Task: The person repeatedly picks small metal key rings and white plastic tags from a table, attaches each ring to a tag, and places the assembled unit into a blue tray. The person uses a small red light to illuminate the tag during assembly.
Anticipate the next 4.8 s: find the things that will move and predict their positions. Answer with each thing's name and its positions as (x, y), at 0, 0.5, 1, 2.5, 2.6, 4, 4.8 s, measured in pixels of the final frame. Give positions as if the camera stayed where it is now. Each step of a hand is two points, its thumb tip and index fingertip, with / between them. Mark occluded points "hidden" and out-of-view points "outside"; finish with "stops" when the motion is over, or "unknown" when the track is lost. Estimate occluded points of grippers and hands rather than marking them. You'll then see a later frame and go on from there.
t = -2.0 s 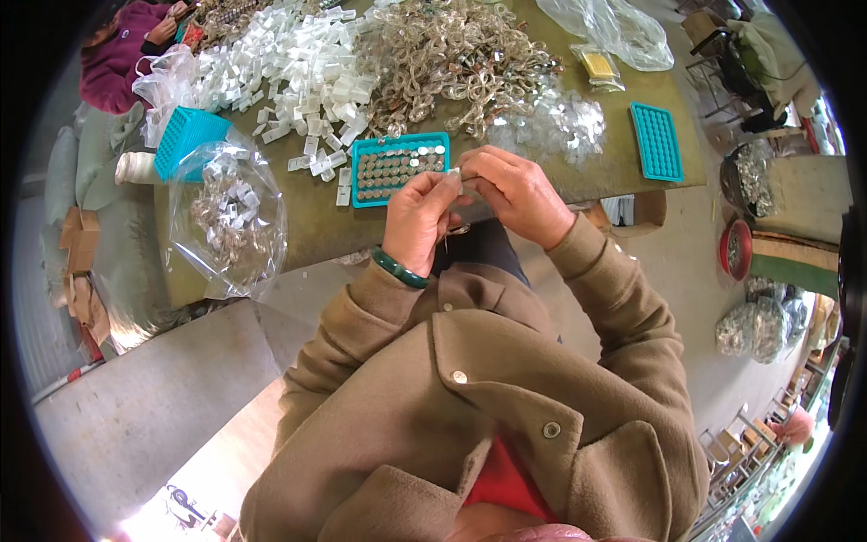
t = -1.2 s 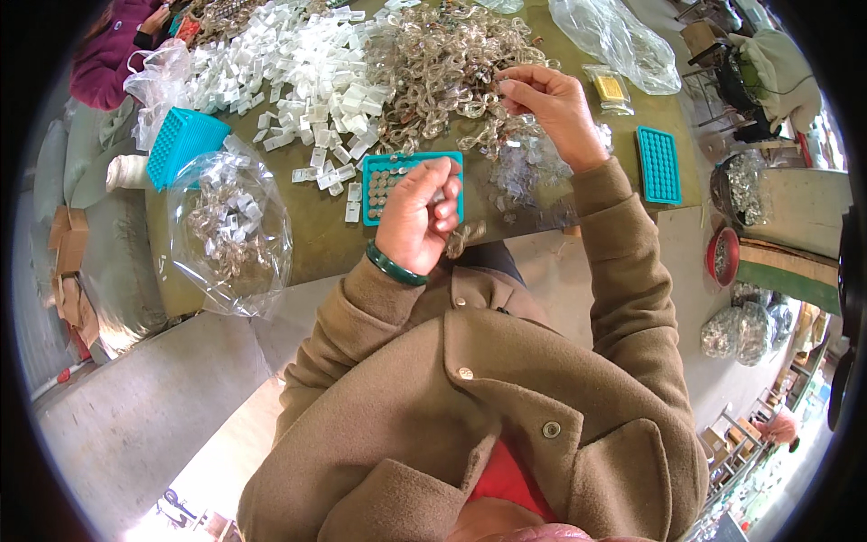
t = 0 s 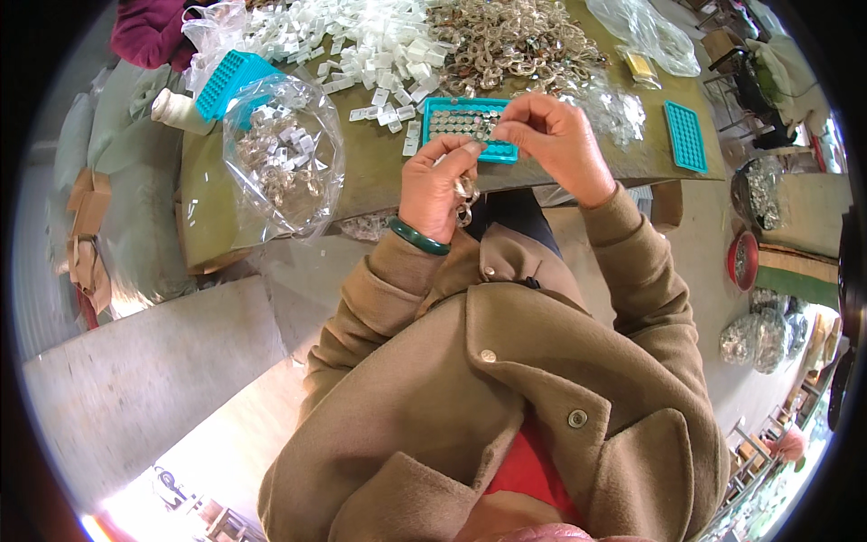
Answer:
small white plastic battery case: hidden (442, 174) (429, 190) (419, 153) (420, 153) (415, 153) (419, 162)
coiled LED wire string: (466, 194) (483, 193) (475, 181) (452, 201) (451, 203) (436, 176) (440, 239)
left hand: (473, 145)/(473, 143) (475, 165)/(474, 160) (460, 185)/(459, 184) (424, 170)/(420, 155) (423, 168)/(420, 155) (418, 160)/(421, 158) (407, 168)/(422, 164)
right hand: (497, 135)/(496, 122) (490, 153)/(491, 148) (478, 155)/(480, 150) (443, 159)/(445, 163) (444, 159)/(446, 163) (447, 175)/(439, 153) (462, 183)/(466, 170)

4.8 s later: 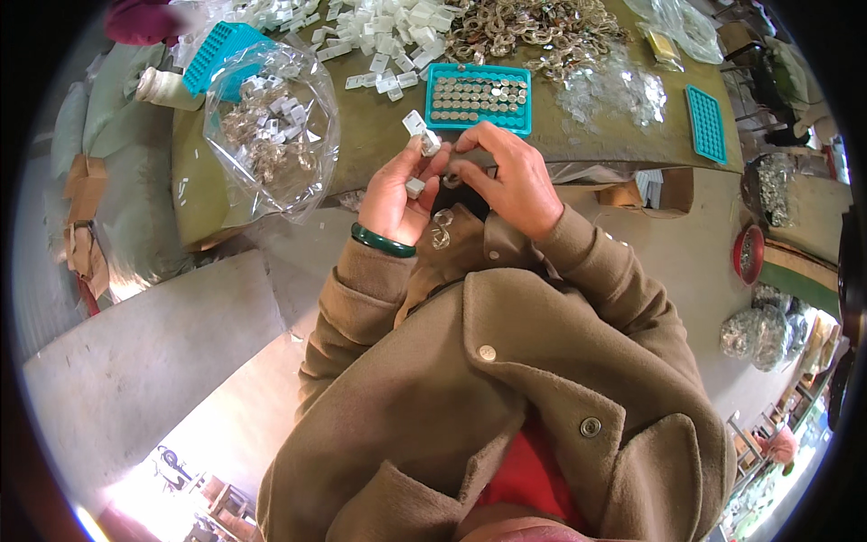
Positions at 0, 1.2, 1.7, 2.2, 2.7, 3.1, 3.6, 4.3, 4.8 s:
small white plastic battery case: (421, 133) (433, 133) (445, 131) (429, 138) (408, 132) (415, 128) (425, 126) (446, 125) (438, 124)
coiled LED wire string: (443, 217) (445, 203) (453, 203) (441, 204) (427, 194) (434, 192) (440, 190) (455, 198) (453, 201)
left hand: (408, 140)/(424, 135) (435, 150)/(442, 143) (444, 154)/(453, 141) (426, 156)/(430, 146) (402, 143)/(413, 142) (409, 140)/(422, 139) (425, 144)/(434, 135) (445, 153)/(450, 139) (430, 139)/(440, 135)
right hand: (469, 156)/(473, 143) (472, 122)/(466, 111) (460, 144)/(464, 131) (452, 146)/(441, 134) (439, 84)/(430, 96) (473, 97)/(473, 93) (464, 105)/(462, 100) (468, 149)/(452, 139) (441, 127)/(442, 111)

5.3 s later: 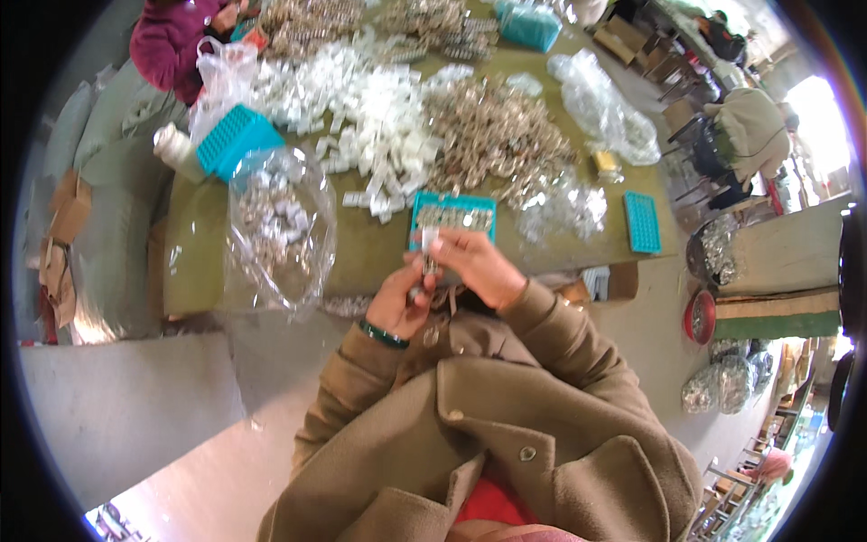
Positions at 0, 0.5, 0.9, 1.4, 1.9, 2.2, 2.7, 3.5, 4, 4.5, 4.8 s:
small white plastic battery case: (429, 249) (440, 248) (439, 257) (452, 267) (465, 277) (474, 282) (481, 279) (453, 264) stops
coiled LED wire string: (433, 318) (452, 303) (455, 304) (460, 309) (472, 315) (472, 327) (481, 326) (455, 314) (459, 313) (451, 311) (452, 311)
left hand: (415, 258)/(429, 258) (423, 254)/(437, 258) (419, 255)/(434, 258) (428, 258)/(450, 265) (463, 277)/(472, 276) (472, 280)/(481, 284) (468, 275)/(484, 281) (441, 258)/(455, 269) stops
right hand: (435, 238)/(420, 250) (442, 241)/(429, 242) (445, 257)/(431, 249) (460, 274)/(452, 257) (529, 276)/(536, 258) (525, 278)/(531, 260) (526, 262)/(526, 258) (471, 262)/(470, 256) stops

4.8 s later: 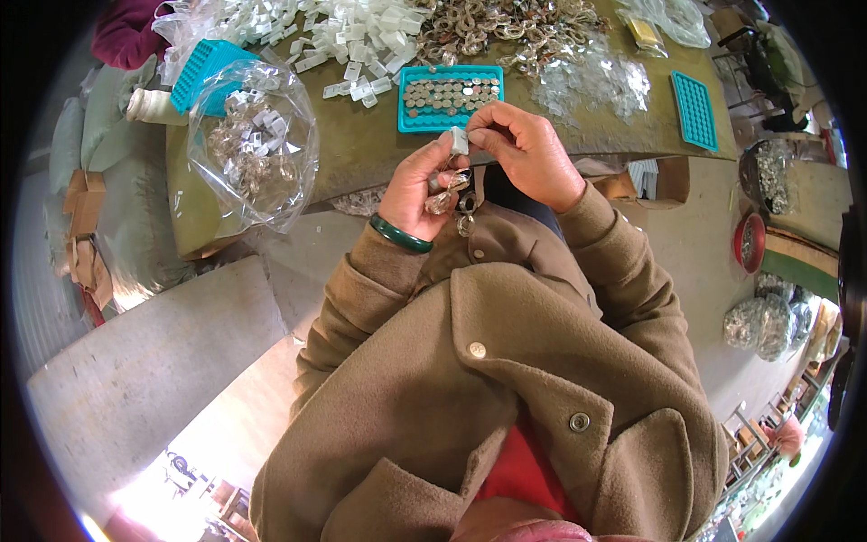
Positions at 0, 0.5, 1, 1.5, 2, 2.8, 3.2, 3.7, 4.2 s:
small white plastic battery case: hidden hidden hidden hidden hidden (360, 92) (364, 106) (359, 112) (355, 135)
coiled LED wire string: hidden hidden hidden hidden hidden hidden hidden (464, 40) (438, 44)
left hand: (438, 135)/(453, 146) (430, 130)/(454, 136) (439, 134)/(459, 141) (449, 148)/(458, 158) (290, 98)/(283, 92) (372, 92)/(361, 84) (372, 100)/(368, 98) (364, 99)/(363, 92) (356, 125)/(373, 112)
right hand: (476, 138)/(476, 132) (478, 119)/(475, 116) (483, 134)/(474, 124) (471, 154)/(475, 154) (527, 114)/(524, 110) (512, 77)/(503, 55) (450, 54)/(457, 50) (471, 28)/(466, 25) (449, 23)/(442, 20)

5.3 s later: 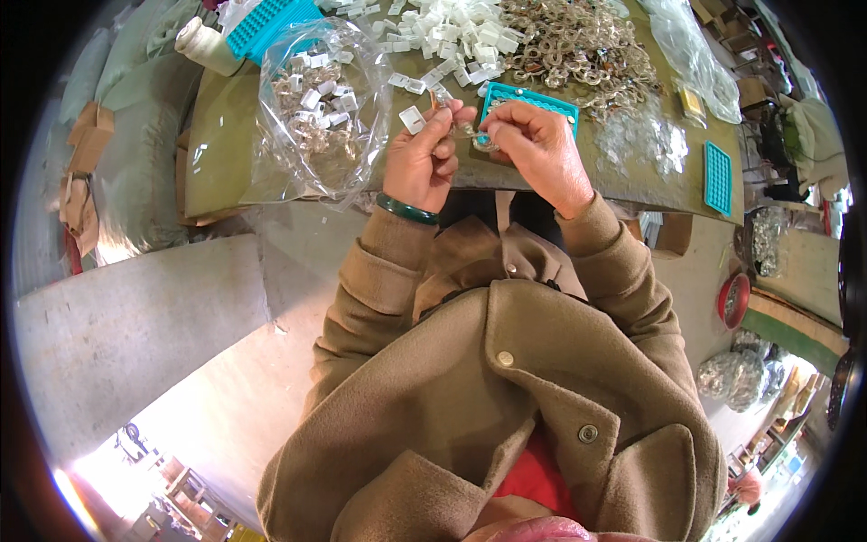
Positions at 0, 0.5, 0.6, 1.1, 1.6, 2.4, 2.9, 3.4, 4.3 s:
small white plastic battery case: (415, 122) (458, 135) (465, 137) (500, 155) (492, 145) (533, 127) (540, 130) (521, 139) (500, 144)
coiled LED wire string: (474, 135) (497, 135) (501, 143) (526, 155) (541, 173) (544, 192) (549, 193) (530, 178) (524, 173)
coiled LED wire string: hidden (485, 196) (477, 206) (427, 179) stops
left hand: (442, 112)/(455, 105) (484, 137)/(490, 141) (486, 142)/(491, 147) (519, 157)/(517, 155) (504, 146)/(516, 150) (523, 150)/(521, 126) (525, 149)/(529, 125) (520, 152)/(519, 146) (485, 148)/(500, 144)
right hand: (493, 121)/(484, 117) (513, 130)/(502, 112) (520, 137)/(509, 120) (531, 151)/(529, 144) (559, 142)/(560, 141) (550, 154)/(545, 157) (542, 155)/(543, 157) (533, 171)/(533, 158) (543, 170)/(550, 163)

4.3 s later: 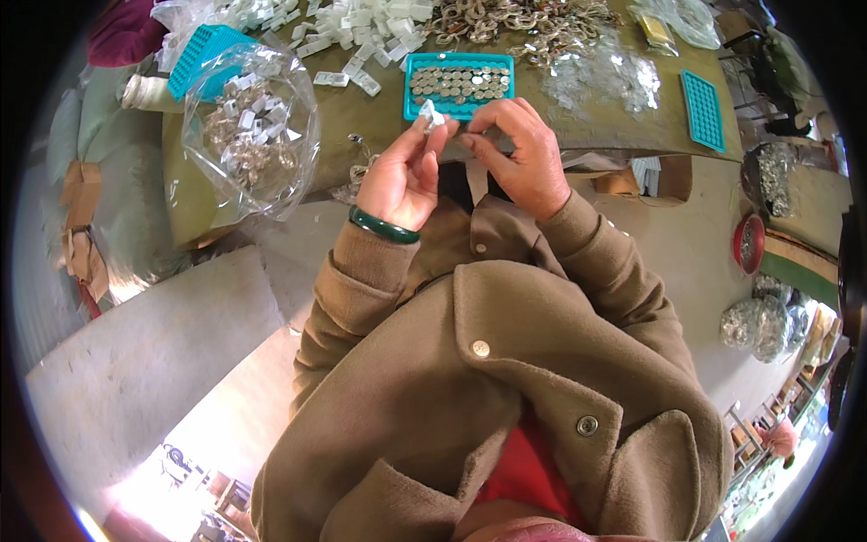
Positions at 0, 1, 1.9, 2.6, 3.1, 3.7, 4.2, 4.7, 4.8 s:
small white plastic battery case: (429, 117) (363, 140) (448, 117) (448, 123) (448, 115) (453, 117) (461, 124) (451, 135) (447, 139)
coiled LED wire string: (458, 141) (405, 172) (480, 164) (479, 166) (482, 156) hidden hidden (487, 162) (467, 167)
left hand: (412, 125)/(431, 116) (365, 155)/(369, 146) (445, 139)/(454, 126) (442, 135)/(451, 132) (444, 133)/(455, 126) (450, 143)/(453, 124) (438, 139)/(457, 133) (429, 137)/(444, 134) (427, 135)/(445, 134)
right hand: (476, 133)/(481, 124) (504, 96)/(499, 87) (482, 128)/(484, 114) (494, 97)/(489, 88) (482, 114)/(474, 104) (466, 134)/(466, 125) (455, 120)/(449, 130) (455, 137)/(433, 125) (455, 154)/(435, 129)

